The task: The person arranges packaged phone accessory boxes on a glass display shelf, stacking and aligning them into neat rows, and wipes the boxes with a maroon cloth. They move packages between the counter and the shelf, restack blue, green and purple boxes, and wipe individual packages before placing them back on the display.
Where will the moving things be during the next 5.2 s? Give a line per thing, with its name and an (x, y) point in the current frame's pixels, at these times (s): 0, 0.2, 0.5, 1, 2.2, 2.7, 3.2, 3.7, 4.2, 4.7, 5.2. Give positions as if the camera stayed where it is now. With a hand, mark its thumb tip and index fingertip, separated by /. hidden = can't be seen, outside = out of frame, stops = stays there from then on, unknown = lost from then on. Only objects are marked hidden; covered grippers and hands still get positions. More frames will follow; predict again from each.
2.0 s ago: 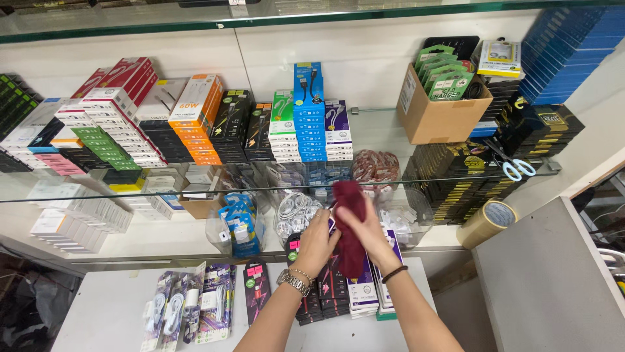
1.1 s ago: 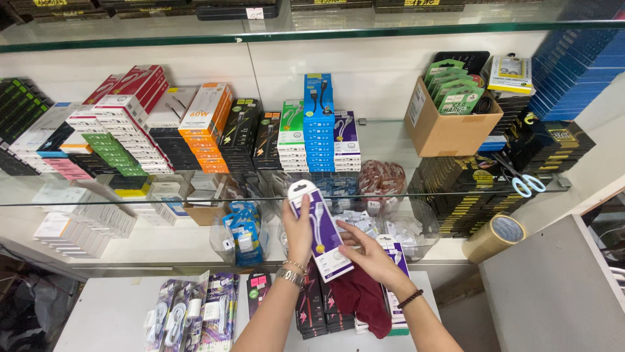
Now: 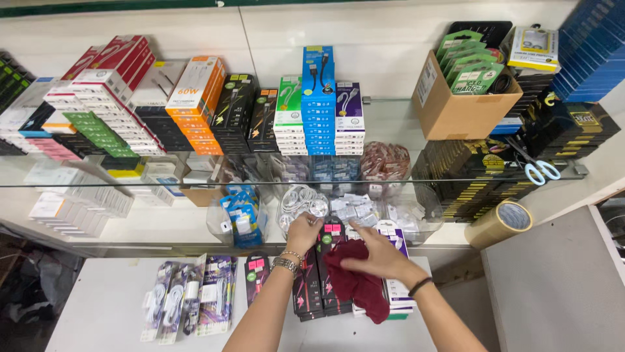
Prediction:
maroon cloth: (355, 279) (348, 270) (375, 263) (350, 245) (340, 206) (324, 226) (341, 270) (341, 270) (341, 270) (334, 271) (339, 245)
black and pink cable box: (333, 269) (333, 269) (338, 263) (344, 255) (312, 220) (281, 220) (334, 216) (373, 124) (374, 130) (379, 125) (379, 125)
black and pink cable box: (307, 286) (307, 286) (307, 286) (307, 286) (307, 286) (307, 286) (307, 286) (307, 286) (307, 286) (307, 286) (286, 264)
left hand: (324, 217)/(314, 219) (341, 242)/(313, 231) (343, 242)/(315, 231) (319, 208)/(352, 218) (320, 201)/(308, 180) (262, 193)/(258, 189) (324, 183)/(317, 180) (356, 165)/(355, 131) (356, 164)/(358, 129) (281, 214)/(275, 215) (308, 238)/(294, 238)
right hand: (342, 265)/(348, 220) (344, 283)/(352, 241) (385, 253)/(389, 239) (339, 238)/(353, 213) (339, 195)/(339, 184) (318, 224)/(328, 197) (352, 227)/(352, 204) (374, 132)/(386, 117) (371, 138)/(385, 120) (337, 293)/(324, 243) (344, 233)/(345, 209)

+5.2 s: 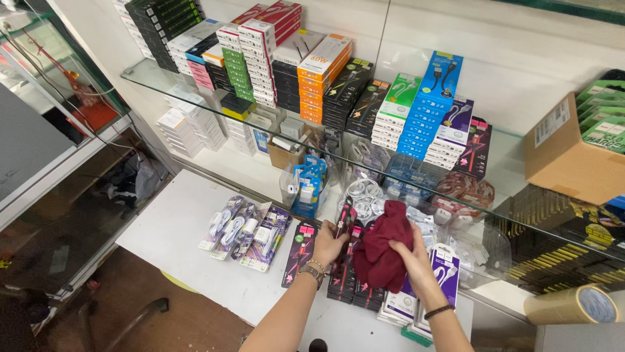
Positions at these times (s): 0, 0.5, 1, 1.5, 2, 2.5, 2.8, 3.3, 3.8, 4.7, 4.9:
maroon cloth: (383, 248) (386, 206) (369, 195) (375, 191) (350, 213) (361, 196) (335, 196) (327, 197) (343, 225) (365, 264) (365, 264)
black and pink cable box: (344, 230) (354, 226) (343, 211) (347, 198) (317, 159) (317, 170) (315, 171) (303, 170) (304, 175) (462, 153) (462, 151)
left hand: (352, 232)/(339, 227) (362, 207)/(363, 205) (358, 211)/(355, 196) (362, 206)/(359, 192) (321, 158)/(327, 154) (318, 163)/(324, 164) (313, 165)/(340, 166) (301, 166)/(318, 162) (282, 161)/(298, 156) (430, 182)/(443, 153) (428, 184)/(442, 154)
right hand: (391, 241)/(400, 220) (386, 188)/(402, 177) (374, 179)/(383, 167) (385, 175)/(390, 160) (350, 197)/(359, 179) (351, 190)/(364, 171) (329, 191)/(339, 168) (324, 184)/(332, 163) (339, 216)/(352, 190) (465, 161)/(484, 152) (453, 167)/(479, 157)

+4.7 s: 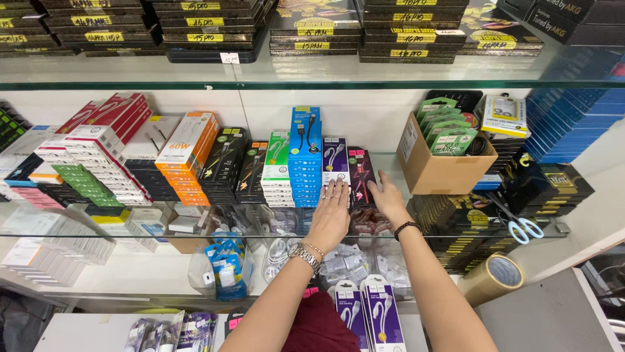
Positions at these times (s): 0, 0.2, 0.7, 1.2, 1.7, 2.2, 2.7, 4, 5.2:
maroon cloth: (317, 326) (317, 326) (304, 339) (405, 292) (382, 289) (336, 273) (331, 252) (300, 299) (319, 341)
purple and white cable box: (351, 315) (351, 315) (351, 315) (350, 334) (357, 296) (323, 304) (294, 285) (230, 257) (336, 157)
left hand: (346, 213)/(345, 183) (344, 216)/(344, 184) (296, 257)/(300, 250) (358, 293)/(355, 286) (357, 269)/(371, 274) (313, 262)/(333, 265) (307, 277)/(304, 271) (214, 239)/(231, 230) (320, 173)/(304, 142)
right hand: (368, 180)/(379, 166) (361, 188)/(377, 171) outside/(295, 301) (413, 283)/(420, 268) (395, 284)/(402, 262) (331, 252)/(345, 235) (327, 234)/(331, 222) (289, 287)/(297, 262) (339, 181)/(353, 157)

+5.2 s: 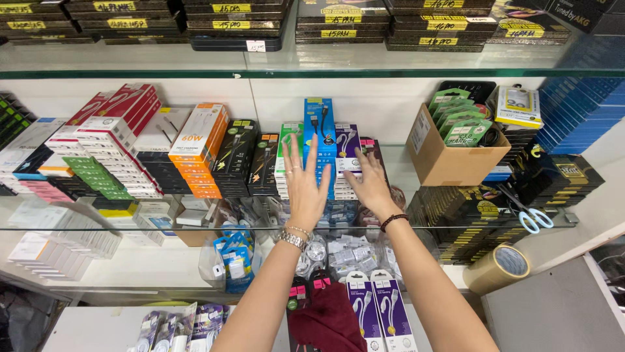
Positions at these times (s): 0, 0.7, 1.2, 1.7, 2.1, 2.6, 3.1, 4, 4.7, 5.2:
maroon cloth: (326, 319) (326, 319) (326, 319) (326, 319) (330, 329) (331, 274) (347, 260) (332, 306) (343, 323) (343, 323)
purple and white cable box: (392, 312) (392, 312) (392, 316) (372, 284) (272, 275) (319, 296) (316, 280) (249, 248) (352, 146) (348, 140)
left hand: (330, 165)/(314, 134) (311, 134)/(303, 124) (365, 279)/(364, 272) (357, 271)/(348, 258) (250, 258)/(267, 252) (313, 262)/(323, 260) (319, 264)/(313, 250) (238, 229)/(240, 224) (312, 147)/(292, 129) (306, 148)/(295, 128)
right hand: (346, 173)/(359, 150) (327, 132)/(325, 137) (381, 273)/(385, 278) (375, 270)/(373, 265) (320, 319)/(317, 294) (328, 234)/(338, 213) (342, 218)/(344, 209) (323, 293)/(329, 266) (362, 153)/(374, 141) (359, 171)/(369, 155)

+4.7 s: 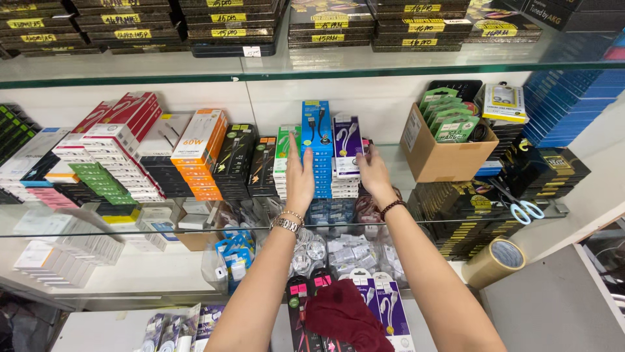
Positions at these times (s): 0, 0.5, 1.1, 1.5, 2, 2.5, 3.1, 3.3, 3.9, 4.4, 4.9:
maroon cloth: (344, 316) (344, 316) (381, 298) (382, 307) (381, 260) (360, 262) (294, 267) (318, 304) (321, 314) (332, 325) (332, 325)
purple and white cable box: (363, 295) (363, 295) (363, 295) (360, 303) (355, 307) (340, 293) (269, 251) (262, 273) (251, 263) (361, 183) (342, 138)
left hand: (310, 149)/(289, 132) (303, 149)/(292, 131) (334, 269)/(332, 266) (358, 281)/(352, 276) (355, 284)/(354, 277) (345, 272)/(341, 254) (262, 240)/(288, 238) (229, 256)/(250, 242) (225, 246)/(235, 249) (310, 175)/(291, 156) (309, 155)/(312, 138)
right hand: (358, 154)/(370, 142) (355, 171)/(365, 156) (377, 287)/(383, 267) (376, 290)/(379, 275) (377, 234)/(382, 226) (368, 241)/(355, 235) (299, 277)/(300, 253) (321, 285)/(323, 268) (317, 307)/(321, 280) (369, 208)/(377, 184) (340, 159)/(358, 140)

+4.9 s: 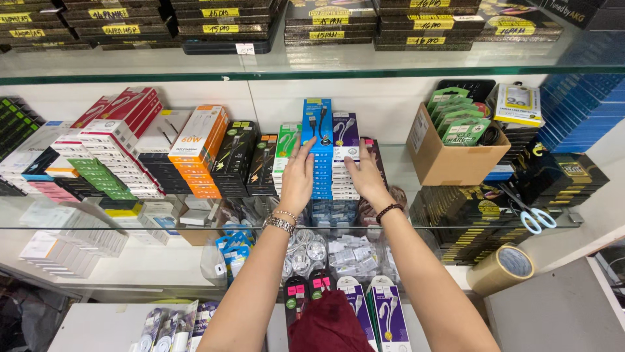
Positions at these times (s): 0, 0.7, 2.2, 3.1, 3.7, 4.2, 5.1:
maroon cloth: (328, 325) (336, 333) (352, 258) (326, 325) (325, 329) (325, 329) (348, 309)
purple and white cable box: (389, 316) (389, 316) (338, 289) (261, 265) (363, 143) (348, 128) (348, 128)
left hand: (311, 154)/(315, 136) (305, 264)/(304, 259) (340, 290)/(340, 273) (240, 244)/(242, 242) (330, 161)/(324, 129) (335, 162)/(334, 133) (297, 286)/(288, 295)
right hand: (344, 158)/(363, 138) (333, 324)/(338, 294) (350, 243)/(354, 227) (322, 311)/(326, 285) (373, 157)/(382, 139) (355, 151)/(370, 131) (352, 296)/(355, 274)

